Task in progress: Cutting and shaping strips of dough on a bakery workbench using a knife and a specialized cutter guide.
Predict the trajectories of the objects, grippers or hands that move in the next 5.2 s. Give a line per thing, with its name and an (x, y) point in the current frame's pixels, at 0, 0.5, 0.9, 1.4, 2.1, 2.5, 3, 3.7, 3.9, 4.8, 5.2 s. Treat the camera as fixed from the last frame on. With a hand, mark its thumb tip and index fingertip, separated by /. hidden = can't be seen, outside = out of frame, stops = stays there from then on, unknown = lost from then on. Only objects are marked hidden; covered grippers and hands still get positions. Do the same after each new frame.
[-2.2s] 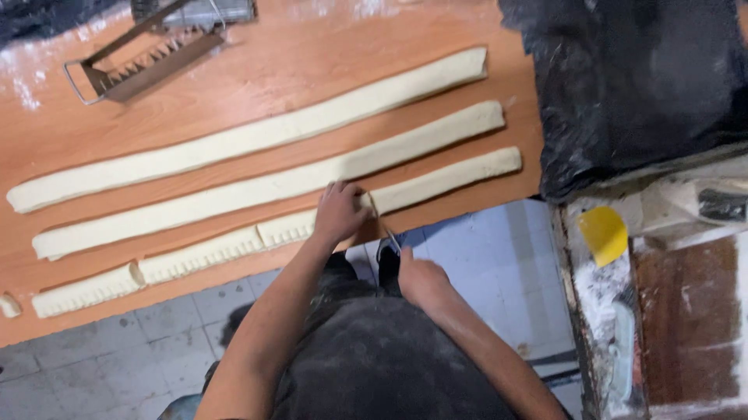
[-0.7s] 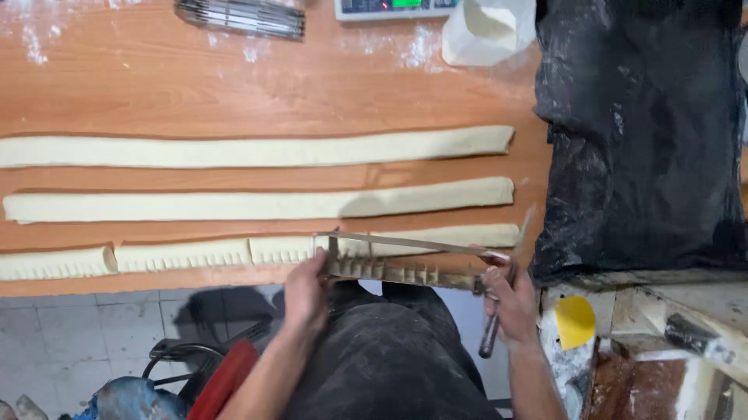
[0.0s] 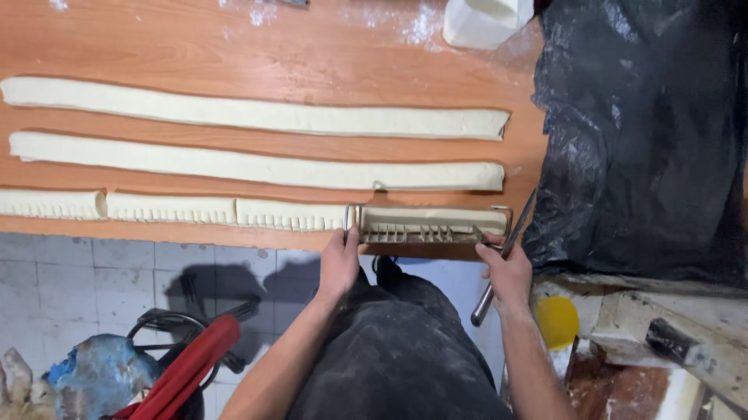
knife: (505, 254) (501, 247) (503, 250) (505, 249) (491, 203) (481, 274) (406, 248) (387, 232) (388, 232) (400, 235) (400, 235)
metal toothed cutter guide: (427, 226) (425, 221) (421, 224) (424, 221) (361, 134) (343, 40) (290, 28) stops
left hand: (354, 223)/(355, 238) (364, 237)/(354, 244) (363, 237)/(354, 242) (367, 235)/(356, 240) (283, 144)/(280, 144) (275, 63)/(271, 61) (361, 204)/(367, 188) (373, 214)/(383, 189) (373, 213)/(383, 188) (382, 217)/(385, 184) (382, 213)/(388, 185)
right hand: (481, 243)/(487, 236) (478, 239)/(483, 232) (480, 242)/(486, 234) (485, 235)/(486, 231) (467, 191)/(473, 176) (465, 265)/(471, 263) (402, 272)/(415, 260) (382, 265)/(399, 243) (386, 262)/(398, 244) (395, 269)/(409, 254) (401, 264)/(411, 251)

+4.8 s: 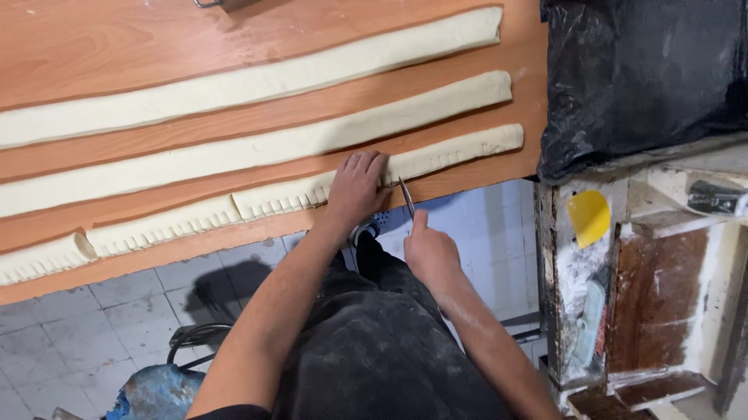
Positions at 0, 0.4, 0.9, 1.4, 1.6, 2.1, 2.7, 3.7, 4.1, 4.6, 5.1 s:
knife: (410, 204) (409, 204) (409, 196) (412, 191) (420, 208) (425, 193) (432, 197) (433, 194) (445, 196) (457, 200) (453, 206)
left hand: (389, 191)/(385, 156) (388, 187)/(388, 156) (394, 189)/(390, 154) (400, 189)/(392, 153) (402, 187)/(397, 153) (411, 184)/(408, 153) (419, 185)/(416, 153) (424, 187)/(425, 154) (428, 191)/(428, 156) (438, 188)/(438, 152) (441, 187)/(444, 154)
right hand: (415, 240)/(423, 220) (418, 232)/(423, 217) (419, 224)/(425, 201) (420, 210)/(428, 220) (428, 237)/(435, 218) (434, 221)/(439, 204) (441, 219)/(447, 207) (439, 213)/(446, 223) (452, 224)/(459, 207) (467, 233)/(471, 220) (466, 234)/(468, 213)

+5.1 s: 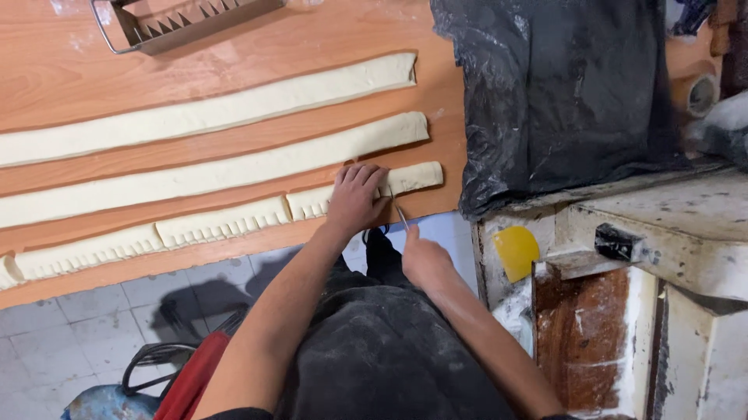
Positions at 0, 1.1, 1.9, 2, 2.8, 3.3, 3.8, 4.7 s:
knife: (403, 218) (405, 198) (425, 219) (424, 216) (418, 204) (417, 196) (410, 190) (455, 129)
left hand: (385, 199)/(385, 168) (395, 191)/(394, 161) (382, 205)/(377, 169) (383, 204)/(378, 169) (391, 199)/(387, 165) (398, 200)/(396, 167) (403, 198)/(398, 168) (323, 264)/(318, 254)
right hand: (414, 246)/(420, 225) (412, 229)/(421, 208) (429, 248)/(440, 231) (424, 247)/(439, 230) (426, 237)/(434, 216) (419, 229)/(429, 215) (415, 211)/(422, 200) (453, 166)/(469, 140)

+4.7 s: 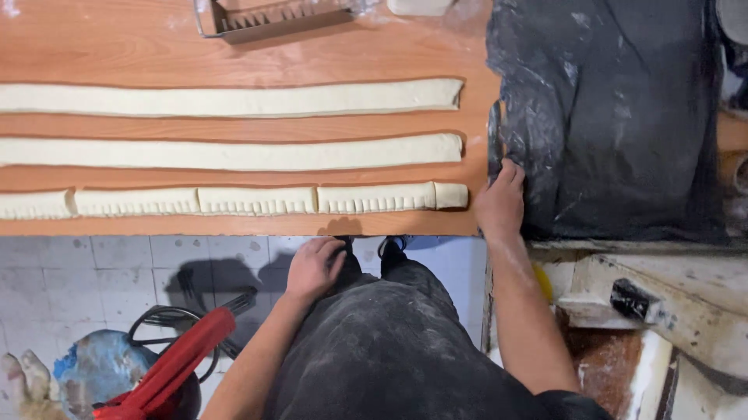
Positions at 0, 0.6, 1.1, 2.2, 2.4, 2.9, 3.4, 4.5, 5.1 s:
knife: (494, 146) (460, 155) stops
notched dough piece: (376, 197) (382, 193) (244, 206) (251, 195) (248, 197) (221, 214) (144, 249) outside outside
left hand: (343, 254)/(340, 244) (361, 208)/(354, 201) (216, 213)/(215, 207) (220, 201)/(212, 194) (232, 204)/(216, 191) (219, 218)/(208, 206) (112, 260)/(134, 240) outside outside
right hand: (486, 182)/(506, 159) (419, 216)/(425, 197) (302, 201)/(309, 193) (313, 199)/(327, 193) (295, 205)/(314, 191) (250, 228)/(265, 201) (194, 230)/(204, 216) outside outside

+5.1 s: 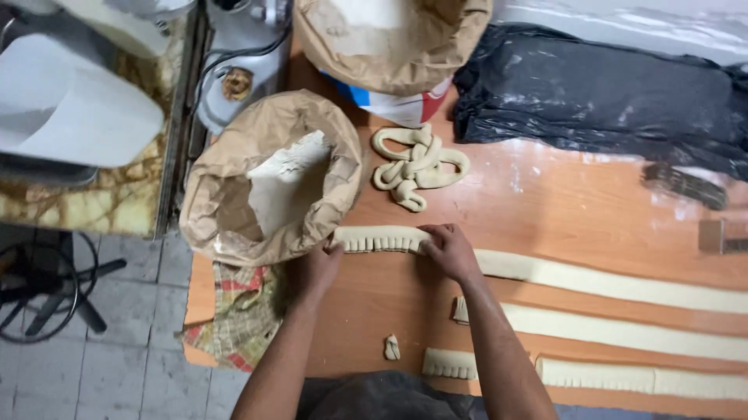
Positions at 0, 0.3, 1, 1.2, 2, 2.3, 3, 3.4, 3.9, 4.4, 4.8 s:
notched dough piece: (467, 365) (467, 365) (486, 363) (484, 376) (400, 272) (389, 254) (378, 253) (384, 264) (371, 247) stops
notched dough piece: (596, 376) (596, 376) (596, 376) (596, 376) (596, 376) (596, 376) (596, 376) (596, 376) (596, 376) (626, 368) (598, 363)
left hand: (342, 245)/(334, 243) (387, 288)/(389, 272) (466, 371)/(459, 348) (463, 384)/(454, 366) (354, 270)/(349, 260) (347, 256)/(336, 246) (324, 246)/(321, 241) (370, 284)/(369, 275) (356, 270)/(357, 255) (571, 371)/(572, 353) (573, 382)/(560, 358)
right hand: (425, 242)/(424, 229) (466, 295)/(468, 277) (527, 380)/(528, 357) (534, 394)/(526, 371) (443, 270)/(445, 265) (434, 261)/(450, 255) (433, 252)/(443, 250) (395, 296)/(388, 279) (549, 366)/(550, 351) (647, 386)/(654, 365) (630, 390)/(636, 371)

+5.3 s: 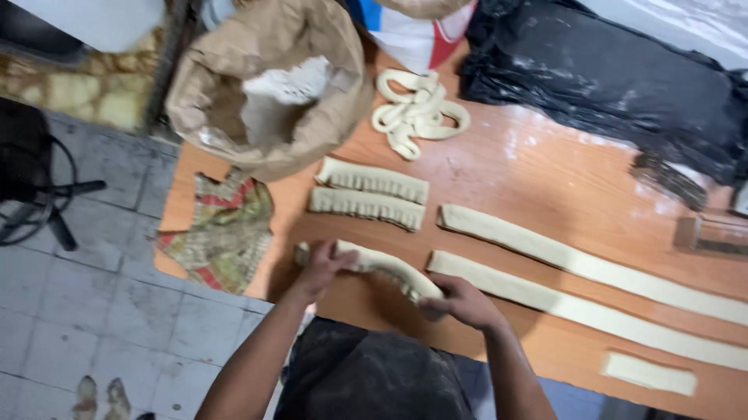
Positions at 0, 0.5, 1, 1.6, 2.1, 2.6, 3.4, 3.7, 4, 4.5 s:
notched dough piece: (380, 264) (338, 229) (340, 228) (335, 221) (353, 234) stops
notched dough piece: (650, 373) (650, 373) (650, 373) (650, 373) (600, 355) (630, 362) (422, 290) (359, 269) (341, 266) (329, 260)
left hand: (356, 254)/(354, 243) (285, 218)/(279, 213) (289, 211)/(293, 208) (287, 210)/(281, 207) (328, 213)/(321, 197) (602, 356)/(616, 338) (394, 311)/(387, 286) (322, 270)/(314, 252) (303, 263)/(292, 249) (273, 271)/(255, 251)
right hand: (423, 303)/(415, 290) (366, 228)/(367, 220) (369, 226)/(374, 221) (381, 226)/(396, 218) (634, 354)/(657, 361) (652, 380)/(668, 385) (463, 314)/(456, 293) (399, 280)/(396, 270) (375, 274)/(375, 267) (381, 270)/(400, 261)

